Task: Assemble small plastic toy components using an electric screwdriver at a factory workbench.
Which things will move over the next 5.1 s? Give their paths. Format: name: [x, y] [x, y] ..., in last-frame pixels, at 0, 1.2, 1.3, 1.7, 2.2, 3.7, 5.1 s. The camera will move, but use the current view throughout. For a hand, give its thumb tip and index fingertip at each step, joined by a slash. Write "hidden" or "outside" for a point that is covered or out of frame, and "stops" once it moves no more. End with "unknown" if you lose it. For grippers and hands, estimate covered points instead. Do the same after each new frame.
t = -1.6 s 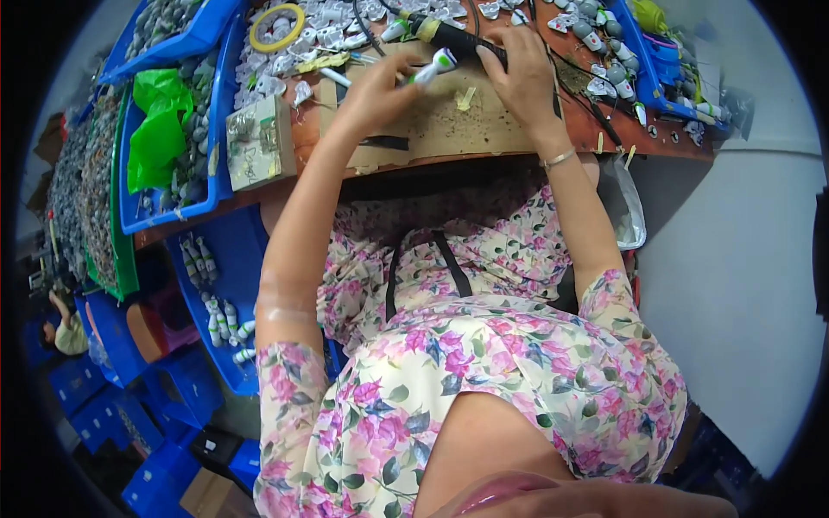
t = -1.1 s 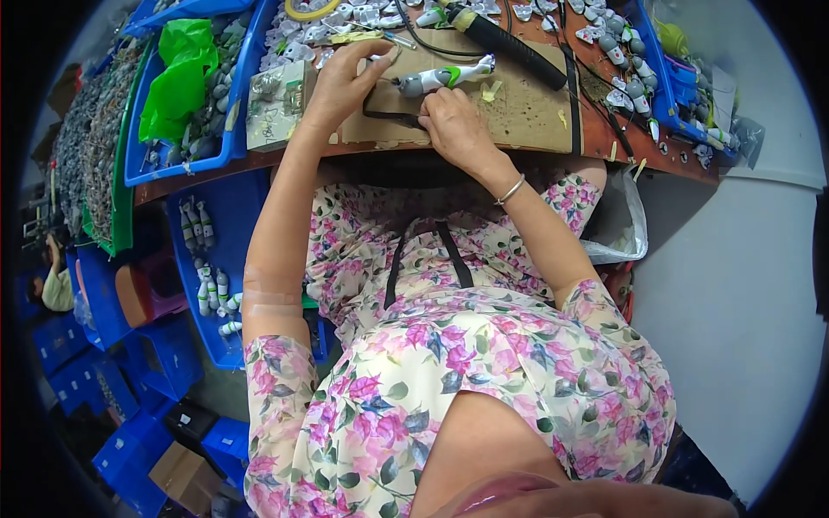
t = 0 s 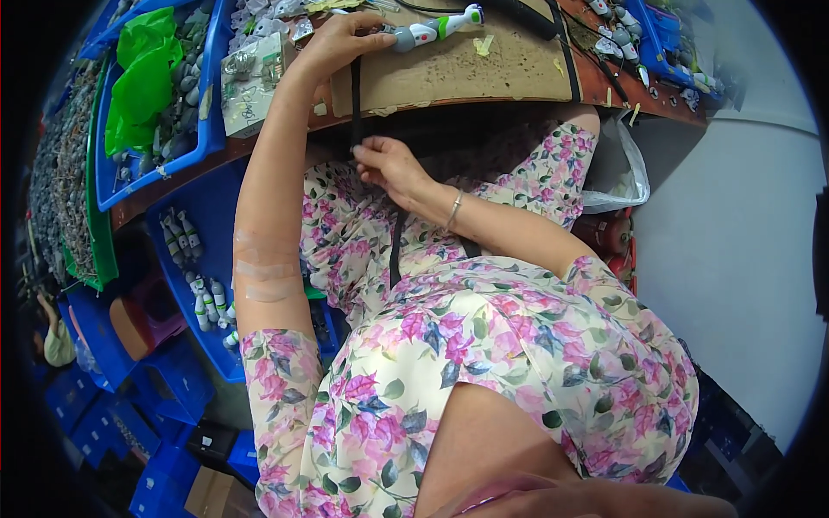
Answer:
white, grey and green toy figure: [435, 30] [422, 32] [422, 35] [429, 36] [445, 63] [440, 79] [445, 66]
black electric screwdriver: [517, 13] [517, 13] [517, 13] outside outside outside outside
black tape strip: [356, 104] [348, 91] [353, 44] stops
left hand: [390, 42]/[386, 27] [380, 50]/[373, 37] [380, 51]/[375, 35] [393, 59]/[391, 30] [413, 89]/[409, 56] [426, 91]/[415, 65] [377, 21]/[375, 14]
right hand: [356, 146]/[358, 145] [403, 116]/[384, 113] [413, 126]/[399, 127] [470, 6]/outside outside outside outside

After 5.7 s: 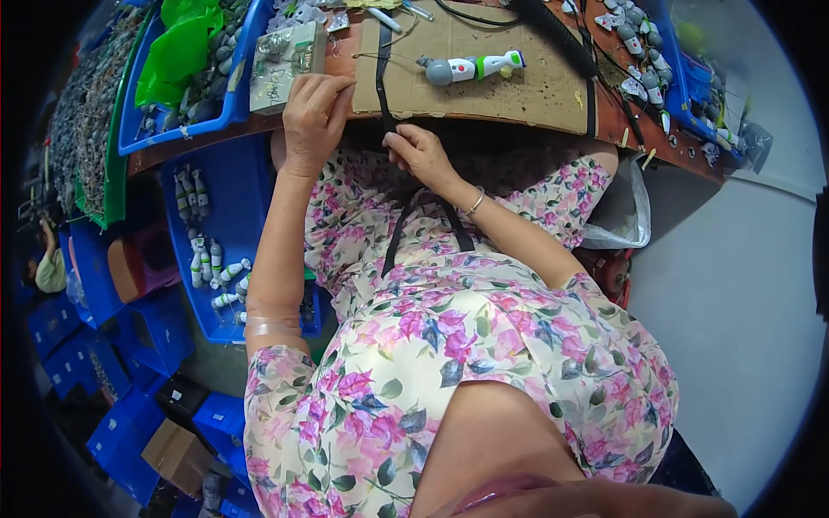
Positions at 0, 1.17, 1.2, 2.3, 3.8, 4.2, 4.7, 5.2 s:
white, grey and green toy figure: [473, 67] [473, 67] [473, 67] [473, 67] [447, 40] [390, 15] [465, 78] [466, 72]
black electric screwdriver: [551, 31] [551, 31] [551, 31] [551, 31] [551, 31] [551, 31] [534, 18] [516, 13]
black tape strip: [381, 84] [383, 77] [381, 78] [385, 44] stops
small white toy cover plate: hidden hidden hidden hidden [465, 69] [494, 42] [486, 39] [486, 39]
left hand: [347, 89]/[349, 81] [379, 117]/[386, 83] unknown
right hand: [386, 137]/[390, 148] [415, 111]/[399, 110] [421, 110]/[402, 109] [440, 117]/[424, 113] [445, 72]/[450, 59] [488, 31]/[510, 27] [530, 30]/[549, 11] outside

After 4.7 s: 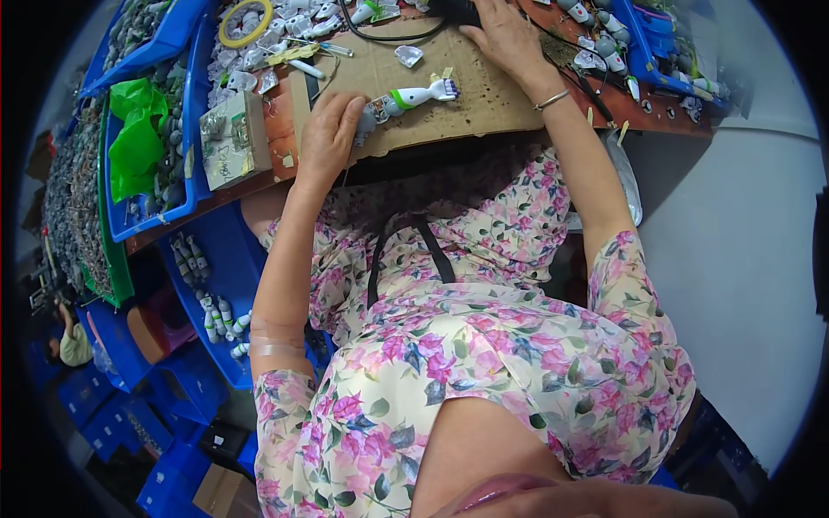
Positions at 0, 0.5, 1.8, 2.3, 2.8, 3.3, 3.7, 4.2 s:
black electric screwdriver: [464, 12] [401, 36] [361, 42] [363, 44] [360, 46] [361, 39] [371, 33] outside
left hand: [364, 107]/[360, 98] [381, 117]/[369, 93] [385, 115]/[371, 93] [386, 116]/[371, 96] [387, 116]/[371, 96] [388, 118]/[372, 94] [387, 117]/[373, 90] [362, 69]/[354, 69]
right hand: [462, 26]/outside outside [329, 30]/outside [331, 28]/outside [332, 28]/outside [314, 71]/outside [335, 20]/outside outside

